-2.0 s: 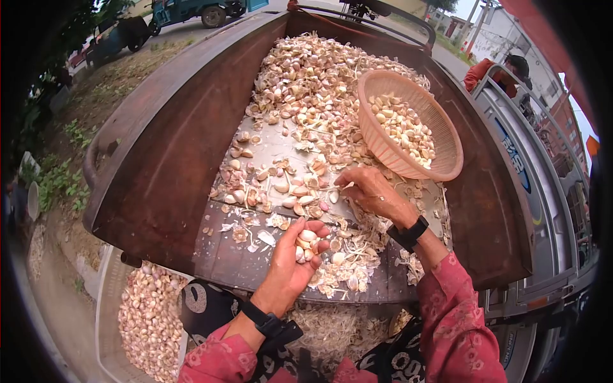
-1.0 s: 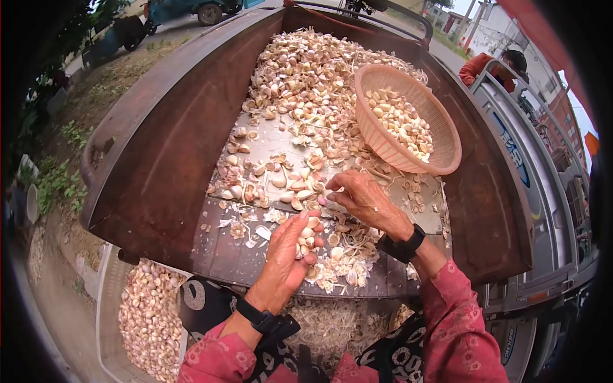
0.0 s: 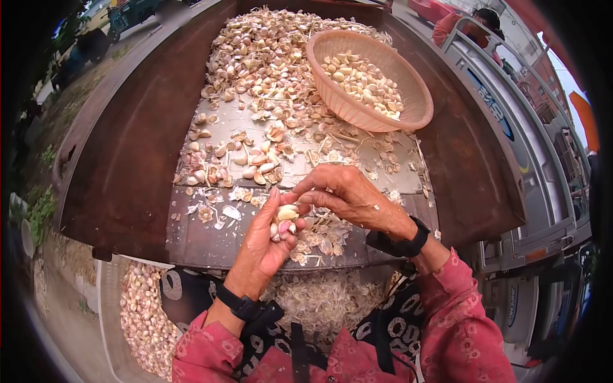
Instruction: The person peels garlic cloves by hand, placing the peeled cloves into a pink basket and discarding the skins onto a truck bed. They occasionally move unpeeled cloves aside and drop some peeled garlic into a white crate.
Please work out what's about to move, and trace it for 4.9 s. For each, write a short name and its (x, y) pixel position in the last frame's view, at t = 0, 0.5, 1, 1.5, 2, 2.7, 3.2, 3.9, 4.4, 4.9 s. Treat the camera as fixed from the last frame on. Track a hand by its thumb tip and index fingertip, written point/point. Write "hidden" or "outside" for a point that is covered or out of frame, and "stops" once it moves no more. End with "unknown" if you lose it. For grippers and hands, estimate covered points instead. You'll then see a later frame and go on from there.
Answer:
handful of garlic cloves: (284, 223) (269, 228) (288, 228) hidden hidden hidden hidden hidden hidden hidden
pinkish garlic clove: (284, 227) (267, 229) hidden hidden hidden hidden hidden hidden hidden hidden
garlic clove: hidden (306, 209) (313, 218) (326, 278) outside (232, 197) (257, 212) (256, 205) (255, 201) (254, 200)
left hand: (277, 193)/(294, 197) (277, 203)/(279, 195) (308, 227)/(306, 203) (118, 335)/(111, 320) (193, 331)/(234, 314) (257, 187)/(260, 189) (282, 198)/(286, 202) (300, 198)/(308, 209) (254, 180)/(266, 178) (243, 190)/(257, 186)
right hand: (310, 199)/(307, 192) (309, 214)/(307, 206) (320, 215)/(314, 214) outside outside/(356, 379) (352, 214)/(352, 205) (365, 136)/(361, 127) (317, 214)/(318, 206) (301, 150)/(302, 145) (350, 82)/(350, 65)

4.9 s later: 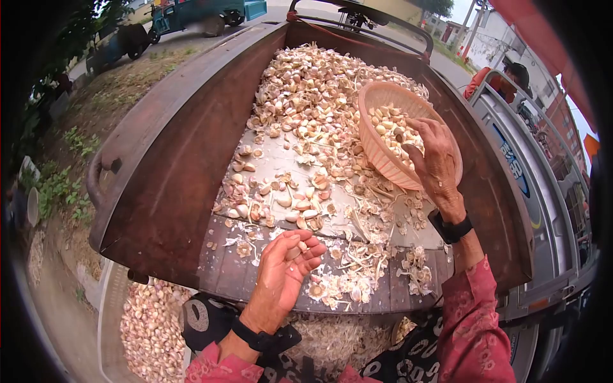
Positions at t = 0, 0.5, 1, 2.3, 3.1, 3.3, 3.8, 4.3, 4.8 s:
handful of garlic cloves: hidden hidden hidden hidden (318, 267) (312, 267) (286, 261) (276, 258) (284, 258)
left hand: (294, 237)/(307, 234) (292, 229)/(308, 230) (295, 239)/(302, 228) outside (327, 264)/(331, 258) (321, 264)/(323, 262) (284, 247)/(293, 245) (273, 240)/(283, 237) (278, 236)/(290, 237)
right hand: (403, 148)/(406, 132) (333, 200)/(333, 193) (324, 188)/(320, 182) outside (337, 265)/(333, 256) (329, 266)/(329, 258) (320, 221)/(319, 216) (317, 223)/(319, 216) (309, 222)/(309, 214)

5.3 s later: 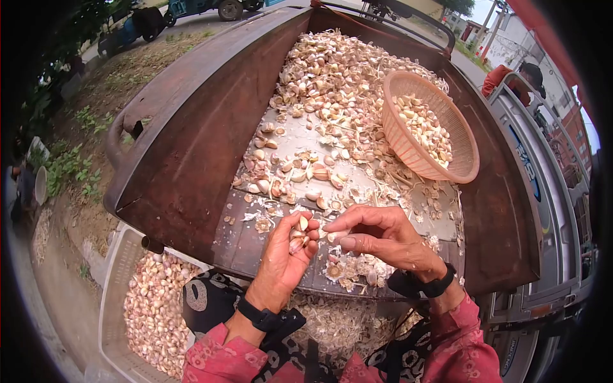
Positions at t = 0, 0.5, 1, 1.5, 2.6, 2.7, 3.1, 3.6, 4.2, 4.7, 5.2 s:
handful of garlic cloves: (299, 236) (298, 238) (304, 237) (293, 232) (293, 236) (293, 235) (298, 232) (293, 240) (283, 302) outside hidden
white garlic clove: (336, 237) (328, 252) (318, 271) (287, 227) (287, 231) (287, 231) (292, 222) hidden hidden hidden hidden
pale garlic clove: (312, 195) (312, 195) (312, 195) (312, 195) hidden hidden (300, 244) hidden hidden hidden hidden
left hand: (295, 214)/(306, 216) (293, 217)/(305, 219) (288, 212)/(310, 214) (284, 210)/(299, 210) (284, 215)/(299, 217) (285, 215)/(299, 217) (287, 209)/(307, 209) (295, 204)/(303, 203) outside outside (139, 322)/(129, 310)
right hand: (344, 244)/(331, 233) outside (338, 271)/(322, 253) (320, 209)/(322, 201) outside outside (325, 230)/(317, 213) (326, 192)/(321, 182) outside outside (345, 189)/(343, 184)

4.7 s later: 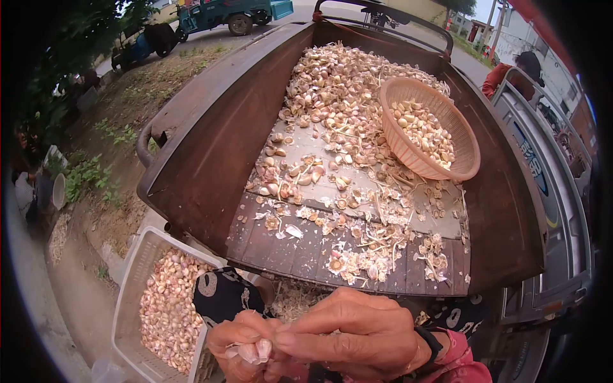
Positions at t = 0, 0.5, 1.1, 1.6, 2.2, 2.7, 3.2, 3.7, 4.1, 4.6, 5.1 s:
garlic clove: hidden hidden (325, 277) (326, 266) (328, 255) (328, 245) (324, 231) (299, 223) (293, 224) (298, 229) (302, 230)
slender garlic clove: hidden hidden hidden hidden (361, 223) (357, 230) (351, 238) hidden hidden hidden hidden
white garlic clove: hidden hidden hidden hidden hidden hidden hidden hidden hidden (348, 329) (301, 250)
left hand: (238, 375)/(240, 346) (154, 308)/(146, 299) (317, 268)/(335, 268) unknown
right hand: (313, 346)/(304, 336) (346, 190)/(344, 185) (357, 244)/(354, 234) unknown

